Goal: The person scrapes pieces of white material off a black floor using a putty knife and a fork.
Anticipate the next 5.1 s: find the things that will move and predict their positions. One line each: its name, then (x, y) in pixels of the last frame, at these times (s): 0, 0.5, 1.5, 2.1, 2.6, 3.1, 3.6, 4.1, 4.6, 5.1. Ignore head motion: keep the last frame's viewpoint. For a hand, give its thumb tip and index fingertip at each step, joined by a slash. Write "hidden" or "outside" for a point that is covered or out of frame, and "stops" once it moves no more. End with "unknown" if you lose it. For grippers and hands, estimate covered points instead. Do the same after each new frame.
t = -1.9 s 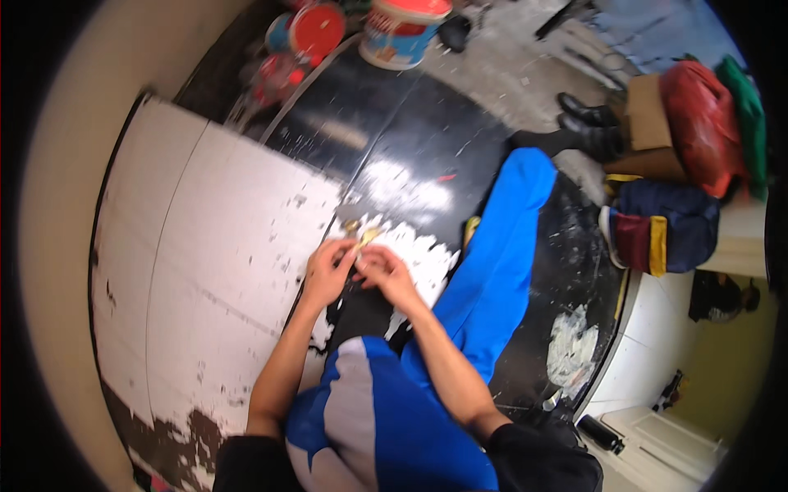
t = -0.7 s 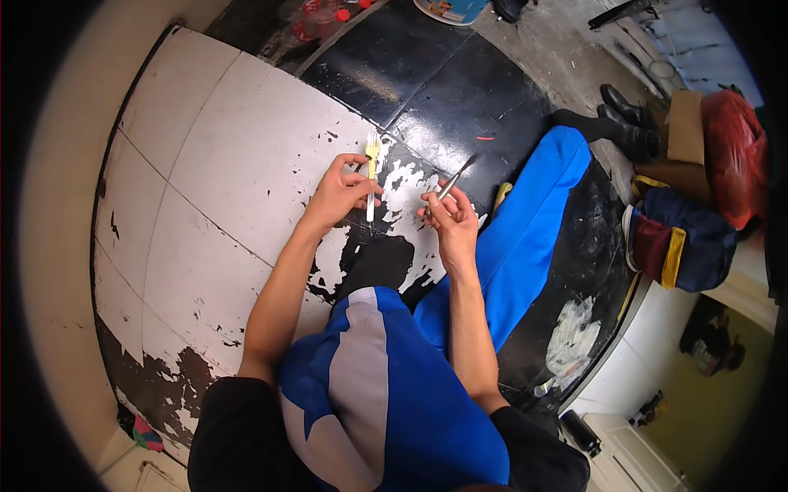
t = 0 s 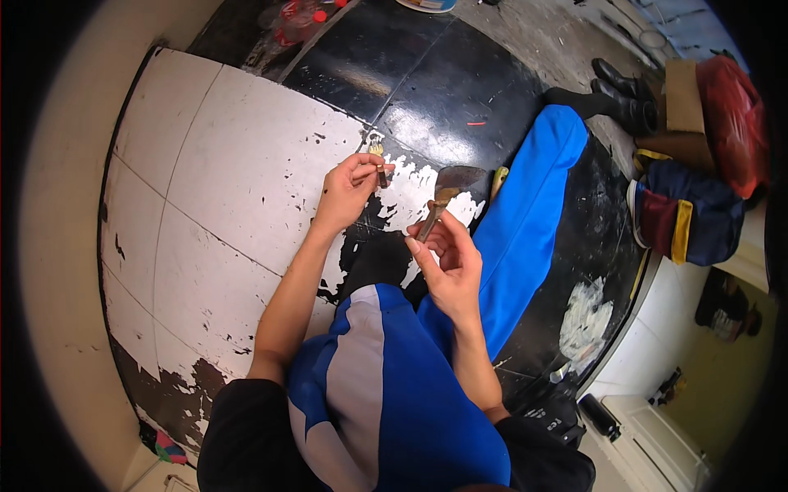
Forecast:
fork wrapped with yellow tape: (378, 160) (386, 157) hidden (363, 185) (397, 224) (411, 221) (378, 229) (415, 206) (389, 172) (404, 164)
small metal-handled scraper: (440, 204) (364, 217) (377, 186) (399, 192) (383, 159) (388, 163) (366, 146) (386, 145) (394, 147) (397, 154)
left hand: (376, 175)/(383, 162) (379, 172)/(376, 166) (377, 197)/(374, 193) (383, 188)/(394, 166) (373, 159)/(382, 148) (375, 159)/(387, 149) (370, 148)/(373, 143) (379, 147)/(385, 138) (377, 151)/(387, 138) (381, 152)/(392, 143)
right hand: (410, 245)/(430, 206) (390, 258)/(390, 235) (375, 204)/(374, 173) (402, 203)/(396, 178) (413, 213)/(414, 201) (427, 215)/(429, 205) (381, 222)/(378, 219) (413, 191)/(402, 192) (411, 202)/(400, 168) (432, 199)/(423, 176)

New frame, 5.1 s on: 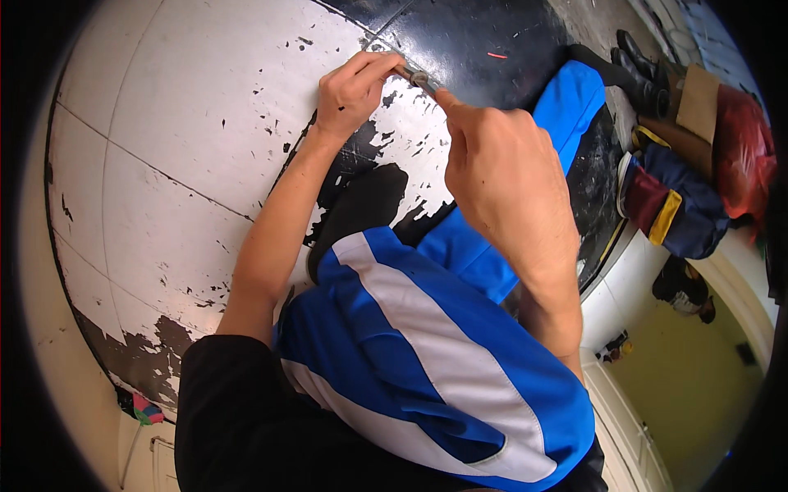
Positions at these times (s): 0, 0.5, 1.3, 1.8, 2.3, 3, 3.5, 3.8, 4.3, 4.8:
fork wrapped with yellow tape: (433, 89) (440, 121) (449, 154) (418, 189) (396, 152) (430, 107) (473, 96) (473, 107) (392, 110) (355, 116)
small metal-handled scraper: (404, 71) (409, 86) (393, 73) (388, 71) (393, 72) (396, 63) (390, 60) (389, 62) (396, 60) (402, 71)
putty knife with wooden handle: (512, 128) (512, 128) (512, 128) (512, 128) (498, 153) (599, 246) (564, 179) (584, 201) (597, 192) (452, 125)
left hand: (382, 66)/(400, 58) (389, 75)/(404, 67) (430, 120)/(435, 113) (443, 108)/(425, 119) (432, 92)/(415, 113) (448, 88)/(423, 105) (458, 97)/(438, 101) (467, 98)/(439, 109) (448, 90)/(420, 102) (442, 94)/(436, 95)
right hand: (468, 143)/(454, 108) (466, 158)/(454, 133) (457, 171)/(452, 155) (432, 149)/(435, 144) (484, 153)/(515, 147) (567, 220)/(605, 185) (548, 192)/(587, 180) (556, 212)/(604, 203) (568, 199)/(607, 183) (428, 121)/(432, 109)

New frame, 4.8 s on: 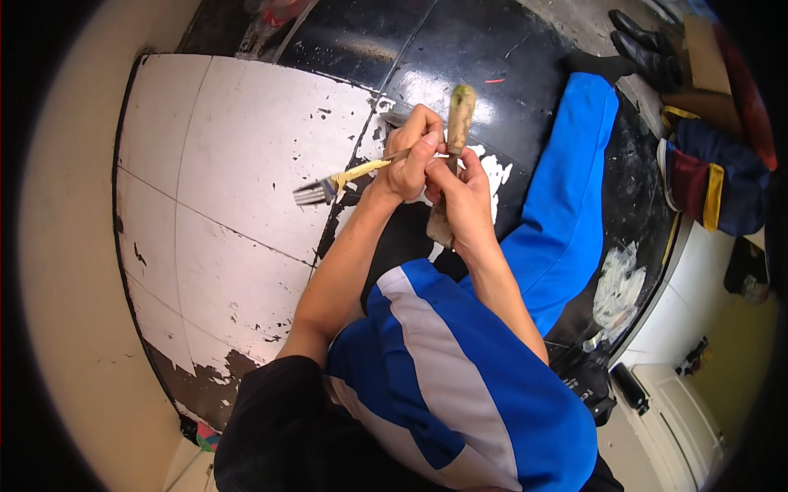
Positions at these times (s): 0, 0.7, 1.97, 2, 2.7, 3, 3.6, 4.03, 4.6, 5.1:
fork wrapped with yellow tape: (367, 167) (307, 146) hidden hidden (343, 134) stops
small metal-handled scraper: (395, 122) (408, 134) (407, 151) (405, 151) (394, 139) (370, 152) (377, 151) stops
putty knife with wooden handle: (453, 157) (436, 156) (425, 181) (425, 181) (415, 153) (410, 170) (354, 268) (376, 214) (429, 218) (402, 196)
left hand: (432, 133)/(432, 135) (352, 160)/(360, 151) (435, 44)/(428, 38) (435, 44)/(428, 38) (382, 141)/(393, 116) (388, 149)/(388, 129) (386, 145)/(390, 142) (388, 143)/(392, 140) (393, 146)/(388, 137) (412, 152)/(408, 144)
right hand: (427, 159)/(435, 147) (407, 155)/(415, 146) (402, 191)/(407, 180) (400, 192)/(406, 181) (392, 161)/(393, 151) (394, 195)/(401, 157) (388, 311)/(362, 237) (420, 254)/(402, 223) (439, 217)/(439, 204) (449, 147)/(439, 143)

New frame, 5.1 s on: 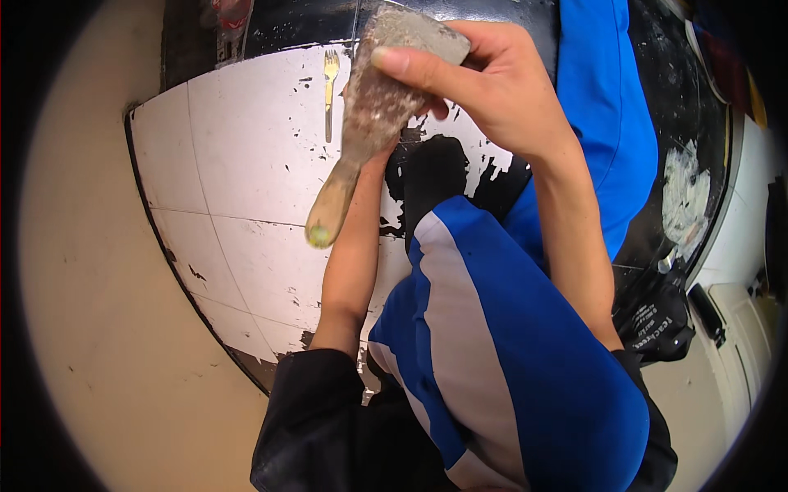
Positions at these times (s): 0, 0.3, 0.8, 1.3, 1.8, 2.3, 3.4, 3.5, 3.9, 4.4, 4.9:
small metal-handled scraper: (375, 94) (378, 93) (381, 99) (387, 88) (386, 99) (389, 96) (385, 102) (384, 102) (391, 100) (391, 96) (389, 102)
putty knife with wooden handle: (361, 138) (416, 168) (413, 99) (408, 89) (429, 127) (468, 143) (450, 133) (457, 110) (460, 150) (511, 144) (489, 156)
left hand: (410, 87)/(404, 80) (391, 84)/(389, 78) (391, 87)/(392, 82) (398, 90)/(394, 82) (394, 89)/(389, 82) (395, 91)/(393, 83) (392, 91)/(391, 83) (391, 91)/(389, 84) (396, 92)/(395, 85) (389, 91)/(394, 85) (398, 95)/(395, 88)
right hand: (398, 61)/(398, 64) (450, 70)/(439, 70) (454, 61)/(450, 55) (461, 58)/(460, 52) (497, 60)/(490, 61) (536, 65)/(527, 68) (524, 86)/(525, 98) (508, 82)/(516, 92) (527, 84)/(526, 95) (560, 70)/(545, 81) (541, 88)/(529, 92)

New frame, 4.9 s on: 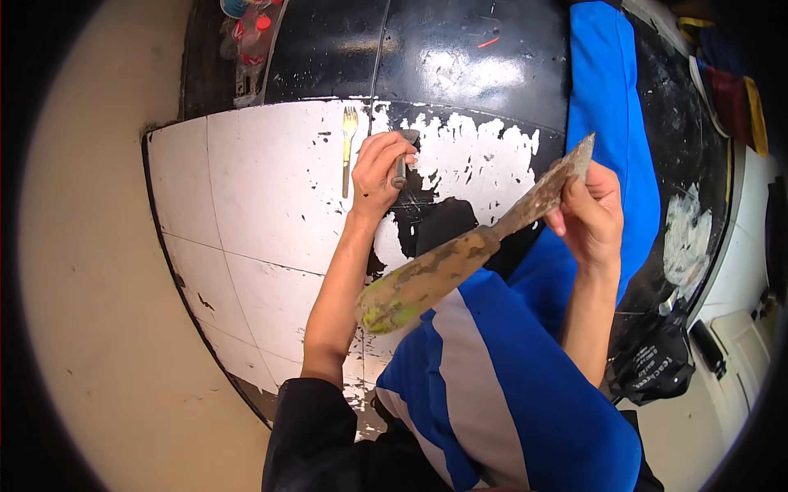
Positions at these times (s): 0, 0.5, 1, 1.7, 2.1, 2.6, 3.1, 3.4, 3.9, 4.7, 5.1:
small metal-handled scraper: (401, 162) (395, 163) (394, 167) (395, 161) (392, 162) (390, 159) (387, 154) (388, 157) stops
putty knife with wooden handle: (495, 232) (479, 242) (463, 226) (466, 184) (466, 208) (466, 237) (454, 242) (449, 207) (449, 226) (453, 219) (457, 205)
left hand: (410, 155)/(408, 149) (404, 155)/(407, 148) (405, 157)/(405, 150) (403, 154)/(403, 147) (401, 156)/(401, 147) (402, 153)/(400, 144) (398, 147)/(398, 139) (395, 151)/(399, 142) (396, 155)/(397, 150) (393, 155)/(397, 151) (398, 150)/(399, 145)
right hand: (547, 165)/(536, 168) (539, 186)/(532, 188) (537, 182)/(526, 184) (525, 177)/(522, 182) (537, 187)/(530, 194) (533, 194)/(524, 195) (525, 202)/(516, 200) (524, 195)/(517, 195) (523, 209)/(519, 210) (520, 191)/(511, 197) (529, 185)/(514, 185)

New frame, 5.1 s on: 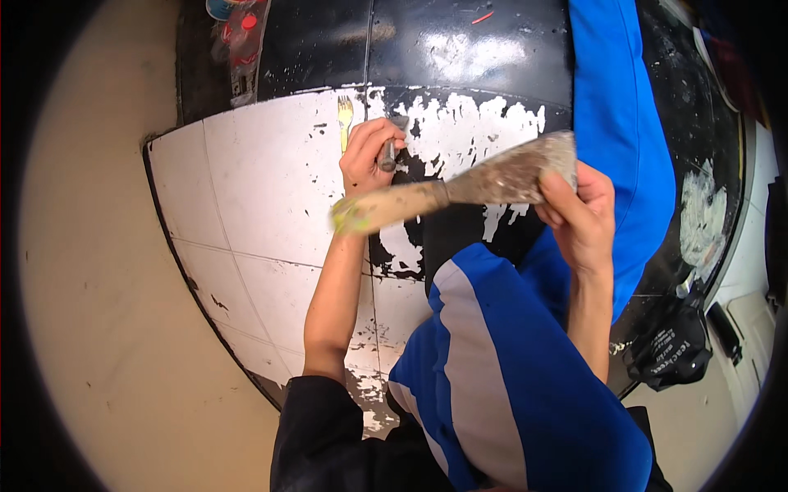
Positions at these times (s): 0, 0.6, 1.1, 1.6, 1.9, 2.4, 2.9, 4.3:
small metal-handled scraper: (390, 146) (387, 145) (385, 141) (385, 139) (384, 140) (383, 130) (381, 126) (515, 169)
putty knife with wooden handle: (458, 189) (452, 183) (441, 173) (455, 156) (462, 164) (447, 187) (449, 139) (479, 127)
left hand: (396, 136)/(396, 130) (393, 133)/(396, 127) (391, 132)/(394, 126) (388, 133)/(394, 124) (391, 129)/(394, 122) (391, 126)/(393, 119) (386, 127)/(392, 117) (490, 164)/(485, 151)
right hand: (534, 164)/(519, 165) (536, 164)/(527, 177) (525, 170)/(515, 178) (527, 170)/(517, 167) (532, 152)/(523, 149) (523, 151)/(513, 161) (522, 142)/(513, 146) (545, 139)/(533, 153)

